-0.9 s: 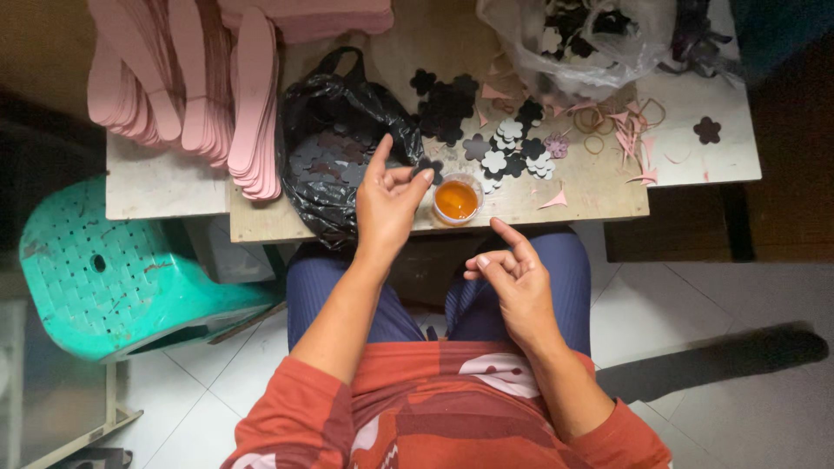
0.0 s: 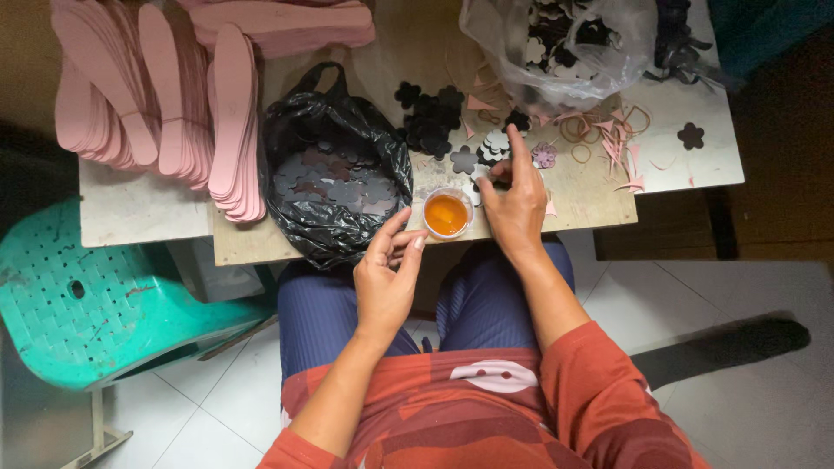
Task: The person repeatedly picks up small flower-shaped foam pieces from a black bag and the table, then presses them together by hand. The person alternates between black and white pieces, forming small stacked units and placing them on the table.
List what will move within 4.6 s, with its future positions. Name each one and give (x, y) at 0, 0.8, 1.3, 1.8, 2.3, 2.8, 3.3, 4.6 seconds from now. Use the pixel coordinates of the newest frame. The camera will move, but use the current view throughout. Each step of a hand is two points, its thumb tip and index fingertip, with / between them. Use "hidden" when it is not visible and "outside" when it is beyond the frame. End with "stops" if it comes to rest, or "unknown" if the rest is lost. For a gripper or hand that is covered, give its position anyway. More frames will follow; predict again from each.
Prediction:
white foam flower: (480, 182) (403, 278) (387, 273) (392, 273) (407, 285) (410, 288) (410, 290) (435, 295)
left hand: (419, 239)/(404, 208) (398, 279)/(401, 264) (383, 277)/(383, 255) (383, 279)/(373, 247) (395, 291)/(383, 253) (393, 295)/(381, 257) (393, 292)/(381, 257) (338, 226)/(329, 190)
right hand: (482, 180)/(513, 126) (426, 256)/(441, 223) (411, 249)/(431, 223) (422, 272)/(447, 259) (419, 305)/(406, 291) (421, 312)/(404, 297) (448, 312)/(437, 297) (452, 300)/(472, 256)

